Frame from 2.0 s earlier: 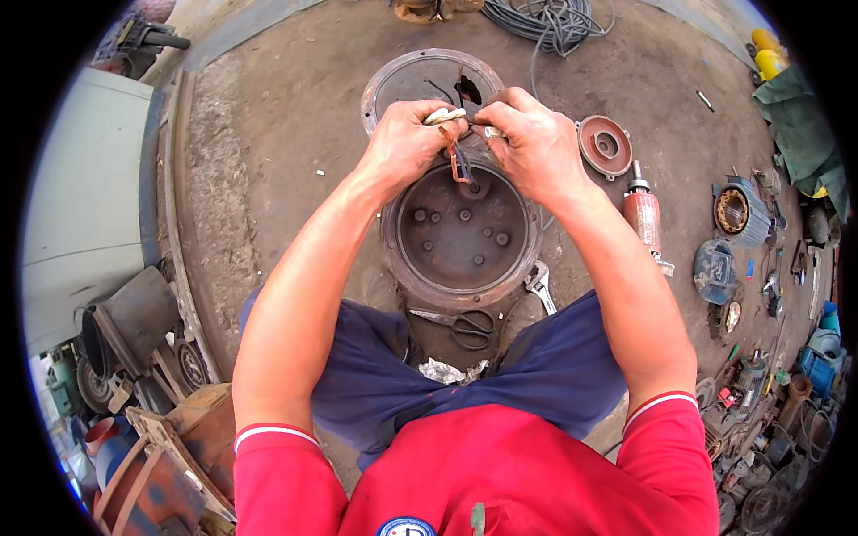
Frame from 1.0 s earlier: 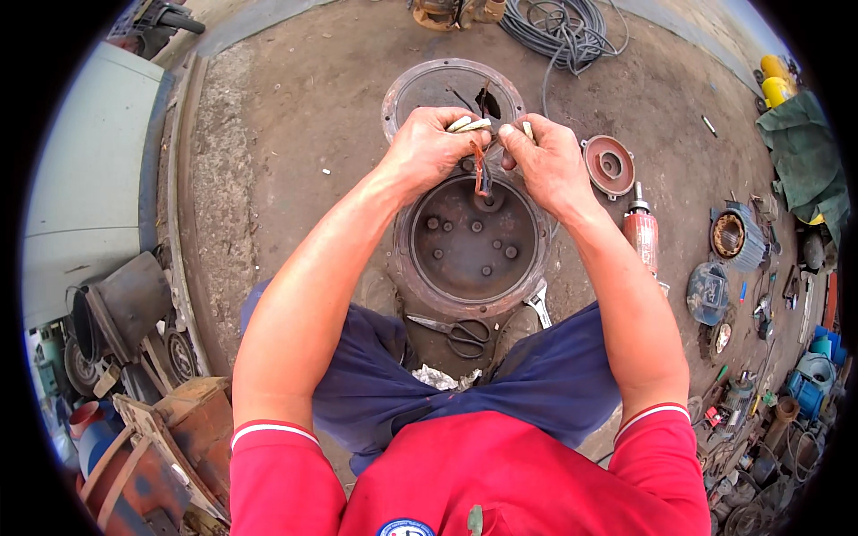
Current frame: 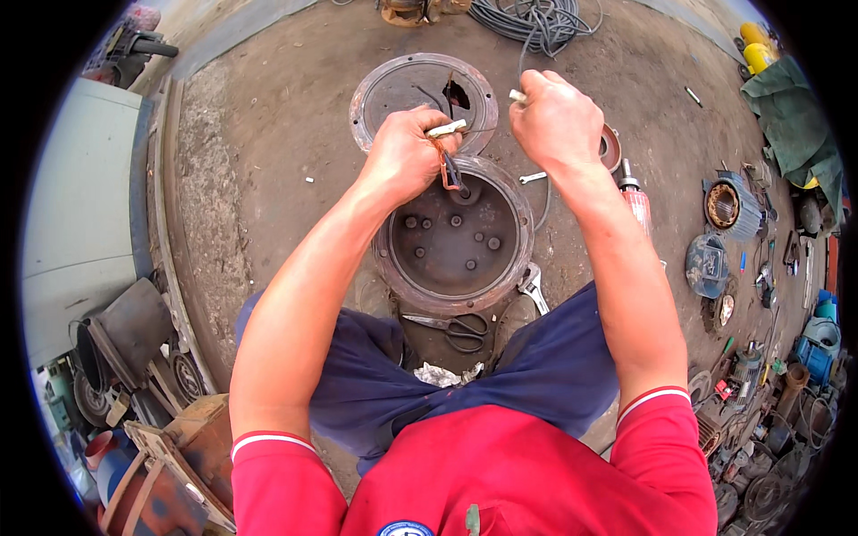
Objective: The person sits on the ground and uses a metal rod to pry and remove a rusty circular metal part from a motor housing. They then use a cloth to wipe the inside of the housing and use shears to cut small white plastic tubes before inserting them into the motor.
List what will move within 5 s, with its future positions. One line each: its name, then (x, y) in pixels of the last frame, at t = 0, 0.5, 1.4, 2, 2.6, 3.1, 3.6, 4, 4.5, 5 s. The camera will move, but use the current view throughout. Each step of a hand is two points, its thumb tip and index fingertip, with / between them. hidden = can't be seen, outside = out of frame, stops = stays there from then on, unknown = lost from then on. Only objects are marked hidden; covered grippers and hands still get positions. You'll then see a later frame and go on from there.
bunch of small white plastic tubes: (446, 129) (416, 116) (421, 131) (426, 123) (427, 122) (421, 121) (424, 118) (423, 111) (427, 110) (431, 112)
small white plastic tube: (519, 96) (553, 82) (463, 121) hidden hidden hidden (485, 134) (515, 123) (501, 98) (483, 103)
left hand: (453, 136)/(450, 134) (438, 123)/(437, 121) (448, 134)/(449, 136) (447, 132)/(447, 133) (450, 128)/(449, 132) (444, 129)/(443, 132) (447, 127)/(445, 129) (449, 121)/(449, 119) (456, 123)/(456, 120) (459, 126)/(458, 121)
right hand: (517, 103)/(524, 99) (546, 82)/(536, 79) (464, 125)/(466, 144) (462, 130)/(464, 137) (468, 127)/(468, 142) (460, 140)/(465, 136) (459, 129)/(466, 129) (523, 83)/(496, 90) (528, 71)/(505, 82) (509, 77)/(491, 89)

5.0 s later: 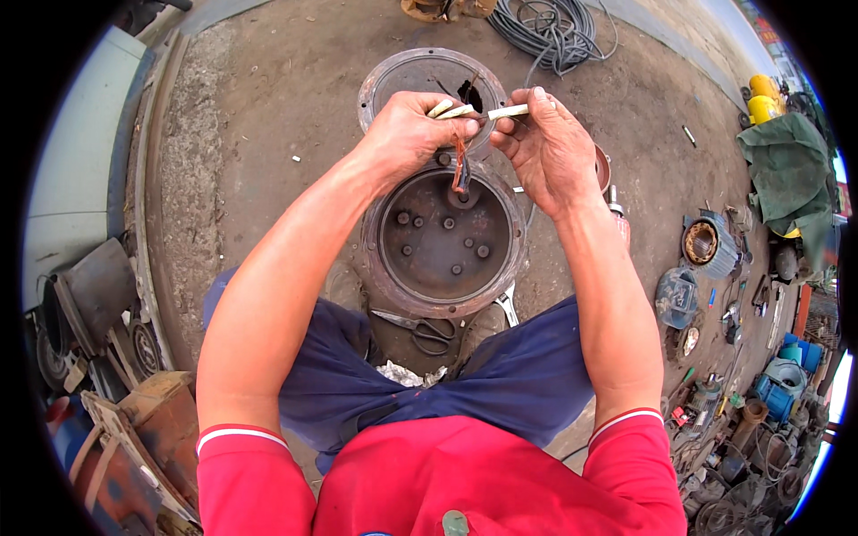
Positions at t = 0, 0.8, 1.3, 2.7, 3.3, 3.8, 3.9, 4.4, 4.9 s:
bunch of small white plastic tubes: (450, 109) (430, 125) (383, 93) (405, 112) (434, 135) (392, 89) (403, 87) (434, 117) (433, 104)
small white plastic tube: (508, 111) (485, 108) (474, 114) (458, 117) (451, 124) (444, 131) (444, 131) hidden hidden
left hand: (477, 128)/(475, 123) (447, 138)/(438, 128) (414, 95)/(409, 102) (418, 123)/(415, 120) (439, 139)/(440, 121) (437, 98)/(427, 105) (432, 94)/(422, 103) (460, 125)/(461, 139) (444, 122)/(431, 120)
right hand: (538, 92)/(517, 98) (472, 95)/(469, 112) (456, 111)/(458, 123) (436, 130)/(442, 128) (467, 112)/(465, 110) (504, 87)/(502, 85) (496, 93)/(496, 88) (480, 102)/(474, 104) (469, 117)/(470, 106)

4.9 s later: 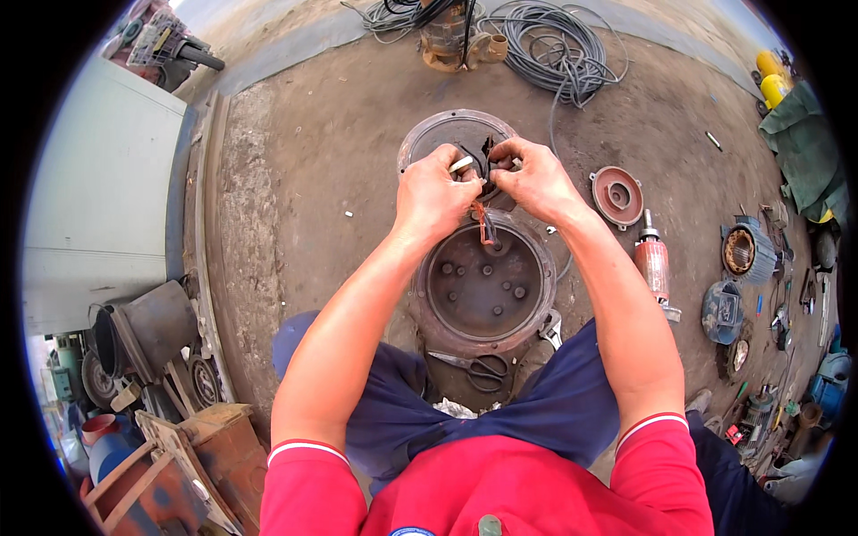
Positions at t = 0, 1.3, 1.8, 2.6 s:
bunch of small white plastic tubes: (461, 163) (490, 193) (476, 179) (466, 168)
orange and black motor wires: (483, 221) (485, 230) (471, 219) (463, 212)
left hand: (473, 179)/(461, 177) (496, 196)/(501, 180) (493, 189)/(496, 180) (488, 183)/(490, 180)
right hand: (495, 170)/(495, 159) (509, 193)/(511, 188) (520, 191)/(519, 173) (509, 194)/(520, 185)

